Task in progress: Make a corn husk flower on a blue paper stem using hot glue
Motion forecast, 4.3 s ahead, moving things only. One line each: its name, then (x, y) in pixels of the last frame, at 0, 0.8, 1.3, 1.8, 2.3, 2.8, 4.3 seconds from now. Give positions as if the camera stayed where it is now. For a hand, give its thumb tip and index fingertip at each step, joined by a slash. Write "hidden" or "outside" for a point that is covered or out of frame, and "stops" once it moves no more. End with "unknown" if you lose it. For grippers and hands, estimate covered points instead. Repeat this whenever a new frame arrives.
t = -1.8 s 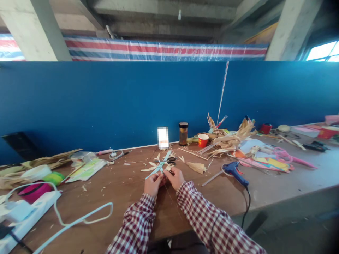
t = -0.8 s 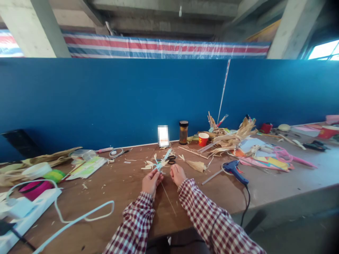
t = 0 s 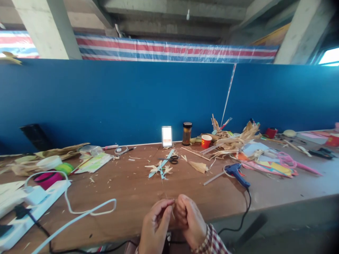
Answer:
corn husk flower on a blue-wrapped wire stem: (160, 170) (160, 170) (160, 170) (157, 167) (156, 162) (148, 143) (142, 151)
left hand: (170, 208)/(174, 203) (167, 206)/(169, 203) (167, 198)/(171, 198) (162, 176)/(163, 173) (165, 173)/(168, 170) (162, 172)/(165, 168) (171, 177)/(174, 179)
right hand: (182, 194)/(184, 211) (188, 194)/(177, 202) (172, 198)/(170, 201) (174, 190)/(172, 188) (178, 179)/(176, 179) (163, 158)/(162, 156) (184, 152)/(184, 151)

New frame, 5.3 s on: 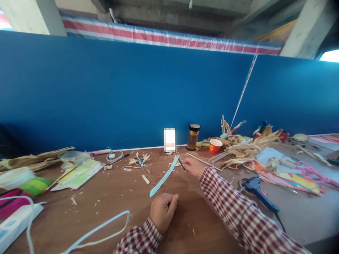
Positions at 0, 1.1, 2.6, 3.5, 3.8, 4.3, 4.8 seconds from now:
black-handled scissors: (182, 164) (186, 165) (189, 168) stops
left hand: (178, 195)/(178, 208) (177, 196)/(178, 188) (173, 190)/(175, 190) (177, 198)/(179, 200) (173, 195)/(177, 194) (171, 190)/(174, 187) (172, 189)/(174, 187)
right hand: (184, 164)/(183, 166) (189, 171)/(188, 171) (179, 219)/(169, 205) (166, 205)/(161, 199) (166, 198)/(161, 195) (164, 189)/(161, 194) (165, 183)/(163, 192)

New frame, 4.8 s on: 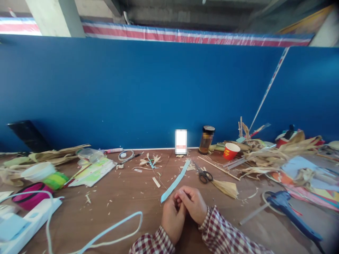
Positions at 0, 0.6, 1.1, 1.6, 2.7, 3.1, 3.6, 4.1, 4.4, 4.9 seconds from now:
corn husk flower on a blue-wrapped wire stem: (150, 163) (150, 163) (150, 163) (150, 163) (147, 162) (149, 160) (161, 159) (180, 165) (181, 167) (178, 172)
left hand: (186, 197)/(188, 195) (187, 198)/(189, 195) (187, 199)/(188, 193) (186, 196)/(187, 191) (173, 187)/(172, 184) (174, 188)/(174, 185) (175, 187)/(175, 185) (176, 186)/(175, 184) (183, 192)/(185, 188) (187, 193)/(187, 200)
right hand: (178, 191)/(176, 199) (179, 192)/(176, 201) (178, 192)/(176, 201) (178, 191)/(175, 199) (143, 159)/(148, 160) (148, 156)/(150, 157) (159, 154)/(159, 149) (176, 158)/(178, 154) (175, 162)/(178, 159) (175, 165)/(176, 164)

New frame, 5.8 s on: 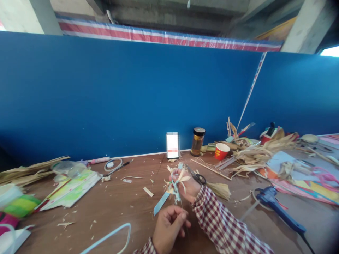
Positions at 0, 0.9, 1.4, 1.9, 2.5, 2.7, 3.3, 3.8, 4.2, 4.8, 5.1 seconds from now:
corn husk flower on a blue-wrapped wire stem: (175, 183) (176, 183) (176, 184) (176, 184) (177, 185) (178, 185) (178, 189) (180, 191) (180, 192) (181, 185) (176, 183)
left hand: (186, 211)/(186, 217) (188, 212)/(187, 218) (187, 211)/(186, 214) (187, 211)/(187, 215) (187, 212)/(187, 215) (188, 213)/(187, 218) (190, 219)/(186, 223) (193, 221)/(188, 225) (192, 222)/(191, 227) (186, 212)/(187, 215) (178, 204)/(179, 204)
right hand: (174, 173)/(170, 174) (174, 175)/(172, 174) (173, 177)/(173, 175) (174, 178)/(174, 174) (176, 177)/(175, 175) (176, 176)/(175, 175) (177, 180)/(173, 176) (177, 182)/(173, 177) (177, 182)/(171, 178) (179, 178)/(178, 173) (181, 171)/(178, 169)

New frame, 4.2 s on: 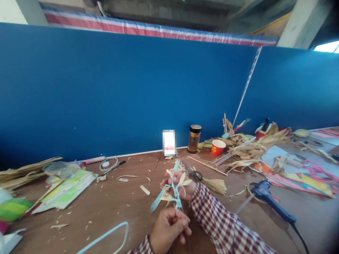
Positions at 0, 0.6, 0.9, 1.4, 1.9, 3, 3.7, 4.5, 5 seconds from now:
corn husk flower on a blue-wrapped wire stem: (176, 189) (177, 182) (172, 181) (170, 181) (166, 186) (163, 191) (163, 192) (169, 197) (170, 197)
left hand: (188, 218)/(187, 223) (182, 209)/(184, 212) (175, 201)/(176, 201) (174, 200)/(175, 202) (171, 198)/(170, 195) (167, 196)/(170, 195) (169, 196)/(171, 200) (173, 199)/(175, 206) (174, 200)/(176, 207)
right hand: (173, 179)/(167, 175) (175, 175)/(174, 170) (177, 168)/(175, 167) (176, 167)/(173, 164) (172, 172)/(169, 168) (167, 189)/(165, 181) (167, 183)/(166, 180) (170, 188)/(171, 188) (171, 189)/(171, 188)

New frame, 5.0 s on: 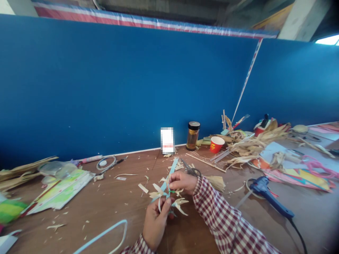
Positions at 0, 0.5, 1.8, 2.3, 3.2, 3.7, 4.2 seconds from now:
corn husk flower on a blue-wrapped wire stem: (167, 195) (167, 195) (166, 187) (152, 181) (165, 165) (148, 166) (148, 168)
light blue paper strip: (166, 182) (166, 182) (166, 182) (166, 182) (166, 182) (166, 182) (167, 192)
left hand: (172, 198)/(174, 205) (172, 198)/(174, 203) (169, 196)/(169, 200) (156, 190)/(156, 191) (159, 194)/(160, 195) (189, 232)/(192, 226) (191, 231)/(194, 231)
right hand: (168, 187)/(169, 187) (169, 187)/(169, 186) (170, 173)/(169, 177) (168, 187)/(163, 178) (167, 169)/(169, 173) (154, 167)/(155, 164) (170, 166)/(169, 163)

